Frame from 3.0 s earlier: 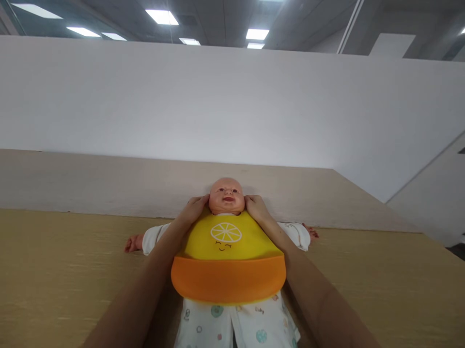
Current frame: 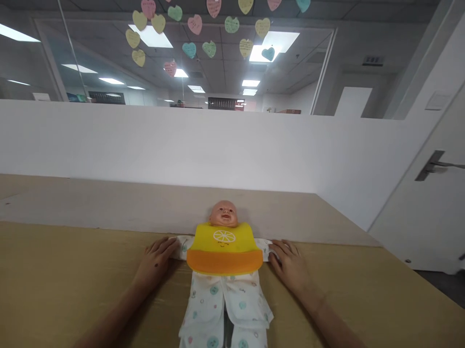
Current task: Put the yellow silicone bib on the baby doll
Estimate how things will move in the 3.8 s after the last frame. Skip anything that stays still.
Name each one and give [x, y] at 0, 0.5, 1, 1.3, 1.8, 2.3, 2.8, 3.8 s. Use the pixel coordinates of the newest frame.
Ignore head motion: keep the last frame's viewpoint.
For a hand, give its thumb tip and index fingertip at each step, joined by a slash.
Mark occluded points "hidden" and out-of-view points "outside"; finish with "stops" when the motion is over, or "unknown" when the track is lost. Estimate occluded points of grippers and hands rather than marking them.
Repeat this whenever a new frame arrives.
yellow silicone bib with orange pocket: [225, 247] [225, 247] [225, 247] [225, 247] [225, 247] [225, 247] [224, 252] [191, 317]
baby doll in white pajamas: [225, 276] [225, 276] [225, 276] [225, 276] [225, 276] [225, 276] [225, 282] [229, 315]
left hand: [164, 256]/[178, 245] [183, 271]/[190, 256] [172, 261]/[175, 258] [177, 268]/[183, 267] [179, 263]/[183, 263] [177, 243]/[180, 241] [209, 216]/[215, 220] [192, 265]/[205, 259]
right hand: [273, 256]/[268, 248] [261, 267]/[255, 249] [270, 268]/[263, 263] [265, 273]/[257, 271] [274, 266]/[264, 257] [267, 242]/[264, 238] [243, 217]/[237, 218] [265, 274]/[247, 271]

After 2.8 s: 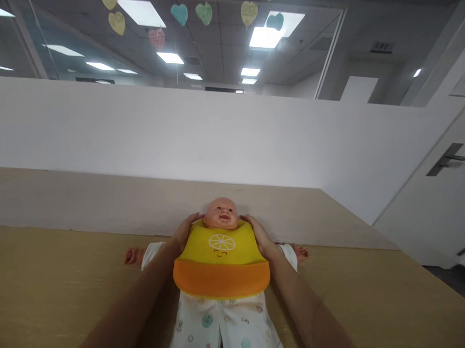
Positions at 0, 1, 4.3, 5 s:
yellow silicone bib with orange pocket: [222, 257] outside hidden hidden
baby doll in white pajamas: [222, 296] outside hidden hidden
left hand: [203, 215]/[211, 220] [179, 283]/[197, 275] unknown
right hand: [244, 216]/[237, 217] [273, 292]/[250, 286] unknown

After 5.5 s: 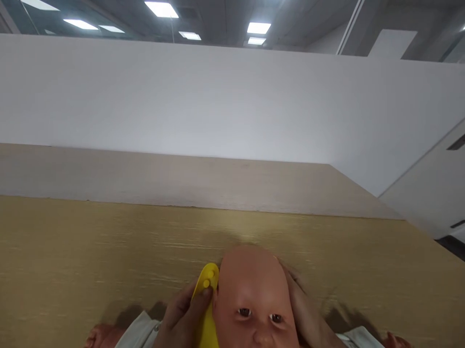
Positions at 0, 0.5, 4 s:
yellow silicone bib with orange pocket: [207, 319] [209, 338] [440, 295]
baby doll in white pajamas: [253, 319] [251, 331] outside
left hand: [215, 283]/[220, 271] [215, 287]/[222, 281] [203, 317]/[198, 347]
right hand: [274, 263]/[261, 268] [269, 262]/[262, 277] outside

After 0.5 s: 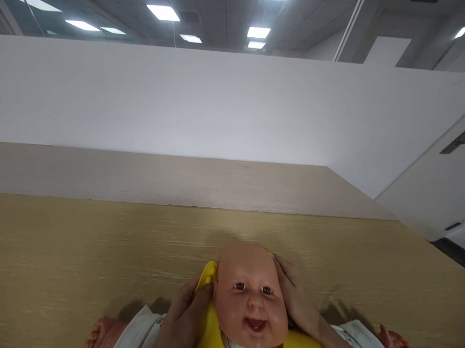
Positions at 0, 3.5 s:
yellow silicone bib with orange pocket: [210, 331] [425, 286]
baby doll in white pajamas: [250, 324] [244, 346]
left hand: [216, 282]/[223, 277] [205, 310]/[200, 338]
right hand: [268, 259]/[261, 273] outside

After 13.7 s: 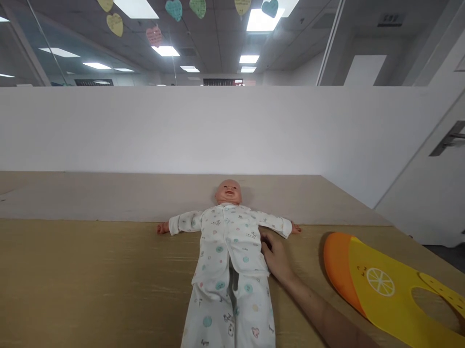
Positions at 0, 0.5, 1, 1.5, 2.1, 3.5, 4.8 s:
left hand: [218, 243]/[226, 237] [226, 184]/[244, 178] [161, 322]/[193, 309] [182, 331]/[190, 320] [195, 277]/[198, 269] [176, 229]/[178, 218] [177, 232]/[185, 219]
right hand: [262, 242]/[256, 241] [261, 246]/[254, 242] [262, 246]/[254, 242] [261, 247]/[254, 243] [261, 247]/[254, 244] [260, 246]/[256, 244] outside/[458, 344]

